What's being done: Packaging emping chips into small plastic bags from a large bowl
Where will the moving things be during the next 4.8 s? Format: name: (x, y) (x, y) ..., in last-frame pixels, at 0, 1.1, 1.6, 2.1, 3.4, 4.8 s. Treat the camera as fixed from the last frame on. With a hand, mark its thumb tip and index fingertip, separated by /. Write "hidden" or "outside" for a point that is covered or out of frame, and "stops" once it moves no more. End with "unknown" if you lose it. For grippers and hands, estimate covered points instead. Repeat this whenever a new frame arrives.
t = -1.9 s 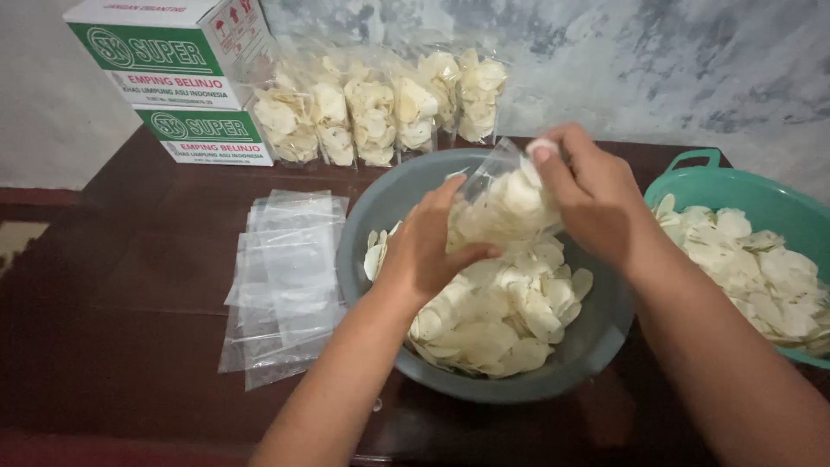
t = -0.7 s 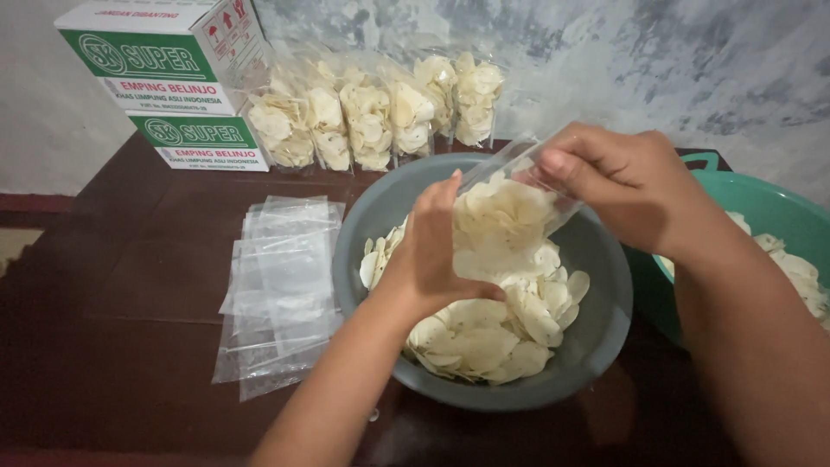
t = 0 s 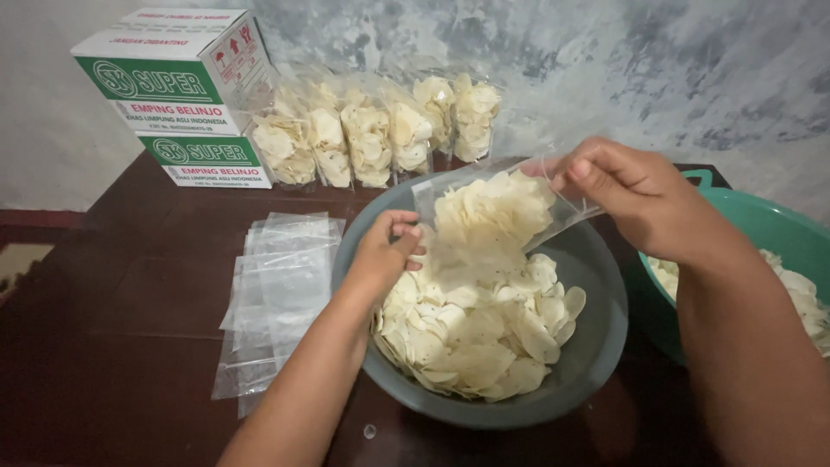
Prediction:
clear plastic bag of emping chips: (495, 211) (495, 249) (497, 252) (497, 250) (488, 269) (480, 256)
left hand: (418, 232)/(417, 220) (419, 237)/(428, 237) (423, 240)/(422, 252) (415, 233)/(425, 239) (454, 319)/(473, 248) (468, 302)/(468, 261)
right hand: (573, 170)/(560, 193) (571, 289)/(513, 238) (579, 312)/(510, 263) (599, 310)/(526, 282) (544, 318)/(524, 307) (501, 275)/(509, 285)

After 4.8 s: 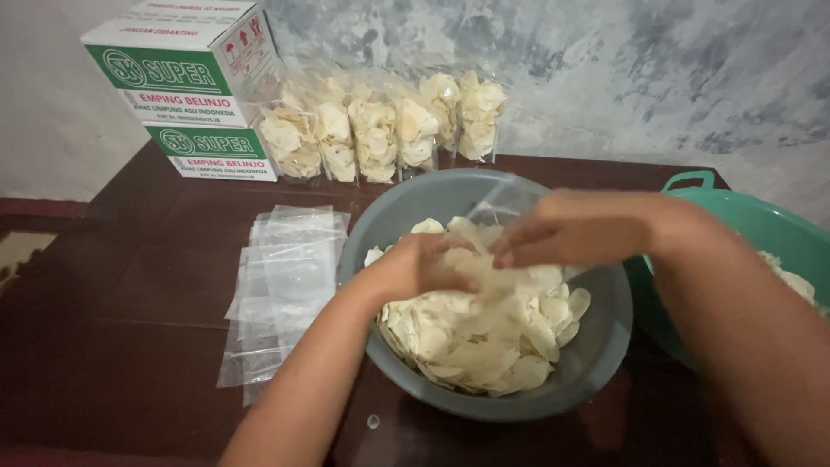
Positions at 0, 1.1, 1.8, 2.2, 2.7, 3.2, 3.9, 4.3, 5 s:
clear plastic bag of emping chips: (482, 250) (483, 274) (479, 276) (477, 267) (478, 246) (476, 232) (473, 230) (473, 241) (479, 228)
handful of pale emping chips: hidden hidden hidden hidden hidden hidden (567, 178) (498, 189) (467, 228)
left hand: (469, 297)/(469, 256) (470, 310)/(475, 258) (468, 318)/(471, 259) (477, 298)/(475, 242) (468, 277)/(465, 224) (469, 259)/(452, 217) (469, 259)/(454, 222) (469, 269)/(459, 230) (470, 263)/(452, 226)
right hand: (505, 269)/(511, 280) (514, 291)/(455, 283) (500, 287)/(469, 287) (493, 260)/(468, 280) (516, 215)/(481, 195) (529, 262)/(521, 246) (570, 197)/(565, 160) (512, 195)/(499, 170) (498, 352)/(483, 316)

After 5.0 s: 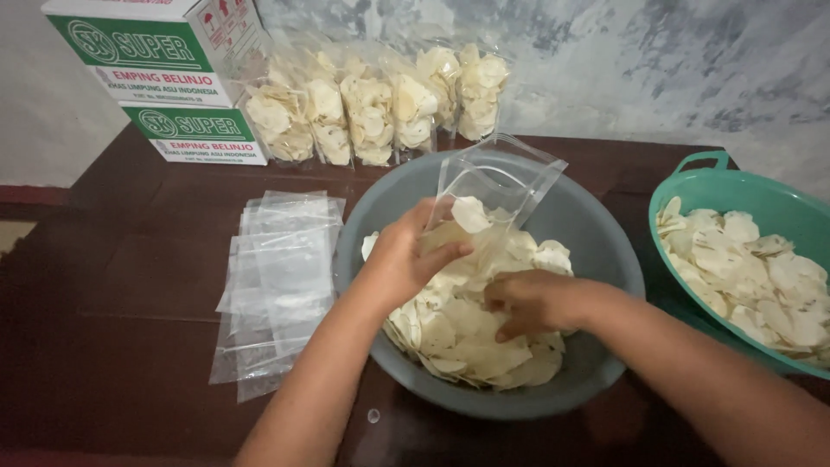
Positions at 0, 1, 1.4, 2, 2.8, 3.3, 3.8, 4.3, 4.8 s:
clear plastic bag of emping chips: (482, 214) (490, 217) (495, 216) (485, 218) (495, 228) (483, 235) (485, 244) (493, 242) (493, 248)
handful of pale emping chips: hidden hidden hidden (592, 175) (524, 179) hidden hidden hidden hidden
left hand: (473, 252)/(454, 213) (473, 253)/(457, 206) (481, 255)/(463, 212) (474, 254)/(457, 206) (467, 227)/(467, 213) (462, 223)/(463, 217) (456, 228)/(474, 212) (463, 233)/(479, 218) (469, 241)/(481, 223)
right hand: (501, 341)/(485, 304) (607, 164)/(596, 150) (529, 330)/(525, 299) (611, 173)/(611, 152) (538, 180)/(521, 178) (508, 257)/(507, 205) (505, 246)/(515, 232) (518, 260)/(494, 231) (512, 245)/(525, 244)

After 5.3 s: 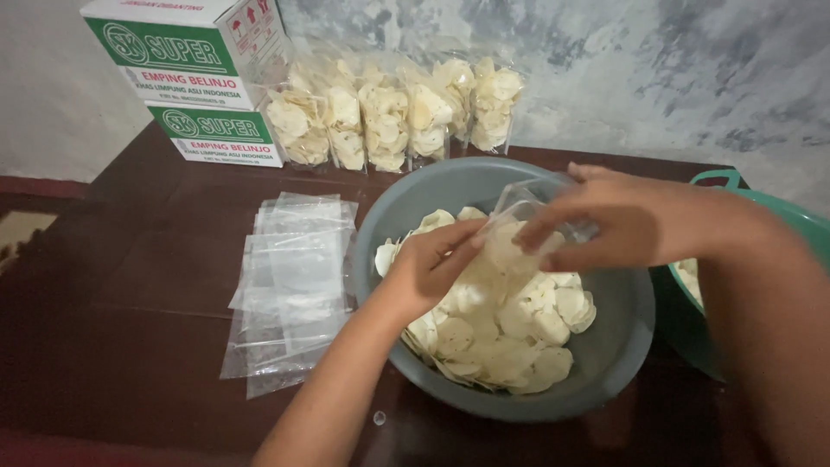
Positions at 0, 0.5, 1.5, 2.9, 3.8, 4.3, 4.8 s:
clear plastic bag of emping chips: (506, 249) (498, 254) (509, 238) (517, 252) (507, 252) (503, 249) (503, 214)
left hand: (477, 245)/(488, 229) (502, 302)/(498, 217) (494, 281)/(494, 229) (512, 231)/(511, 218) (504, 229)/(511, 234) (503, 213)/(513, 224) (484, 192)/(485, 178)
right hand: (551, 262)/(534, 256) (532, 272)/(519, 250) (546, 256)/(550, 239) (522, 247)/(525, 227) (525, 273)/(536, 258) (519, 232)/(526, 221) (488, 287)/(512, 291)

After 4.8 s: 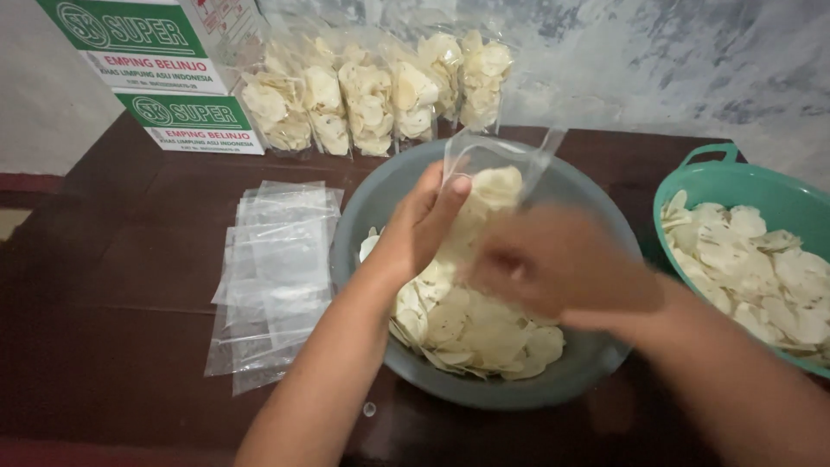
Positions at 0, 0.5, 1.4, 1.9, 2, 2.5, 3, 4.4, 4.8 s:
clear plastic bag of emping chips: (488, 201) (481, 205) (504, 222) (511, 231) (511, 238) (508, 231) (494, 222) stops
handful of pale emping chips: hidden hidden (536, 183) (522, 221) hidden hidden hidden hidden hidden
left hand: (466, 178)/(470, 162) (463, 183)/(468, 171) (478, 202)/(491, 213) (498, 281)/(501, 211) (493, 282)/(500, 210) (503, 277)/(497, 201) (504, 276)/(501, 195) (504, 277)/(504, 210) (518, 278)/(520, 192)
right hand: (471, 278)/(497, 281) (459, 324)/(426, 296) (559, 178)/(541, 172) (530, 199)/(524, 194) (542, 223)/(520, 216) (547, 215)/(526, 217) (521, 215)/(551, 242) (518, 229)/(499, 233) (519, 239)/(509, 227)

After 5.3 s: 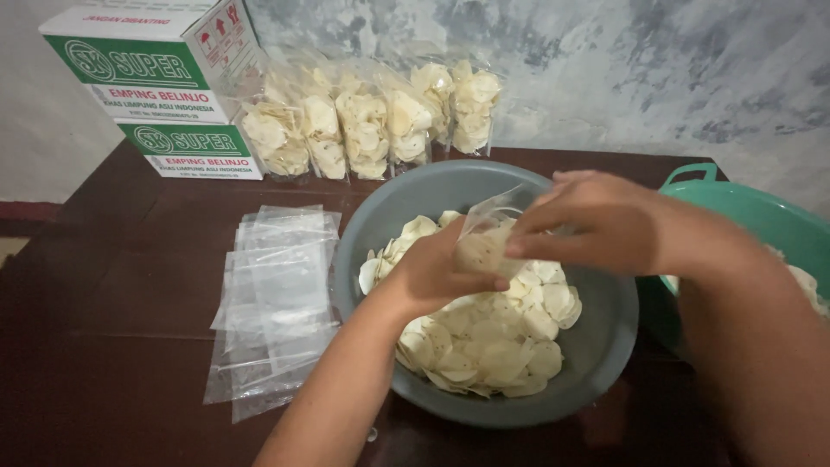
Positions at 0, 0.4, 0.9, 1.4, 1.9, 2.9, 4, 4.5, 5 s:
clear plastic bag of emping chips: (490, 243) (488, 242) (491, 243) (484, 240) (482, 240) (474, 222) (489, 242) (492, 246) (495, 247)
handful of pale emping chips: hidden hidden hidden hidden hidden hidden (508, 215) (498, 236) hidden
left hand: (498, 291)/(495, 230) (492, 286)/(495, 245) (504, 291)/(504, 240) (506, 288)/(496, 223) (501, 285)/(498, 232) (497, 248)/(465, 191) (502, 286)/(498, 235) (506, 293)/(494, 211) (516, 279)/(496, 211)
right hand: (520, 251)/(518, 254) (515, 257)/(523, 228) (514, 267)/(511, 239) (506, 268)/(500, 258) (498, 260)/(499, 252) (438, 341)/(436, 323) (534, 209)/(507, 194) (520, 229)/(505, 216) (526, 230)/(533, 240)

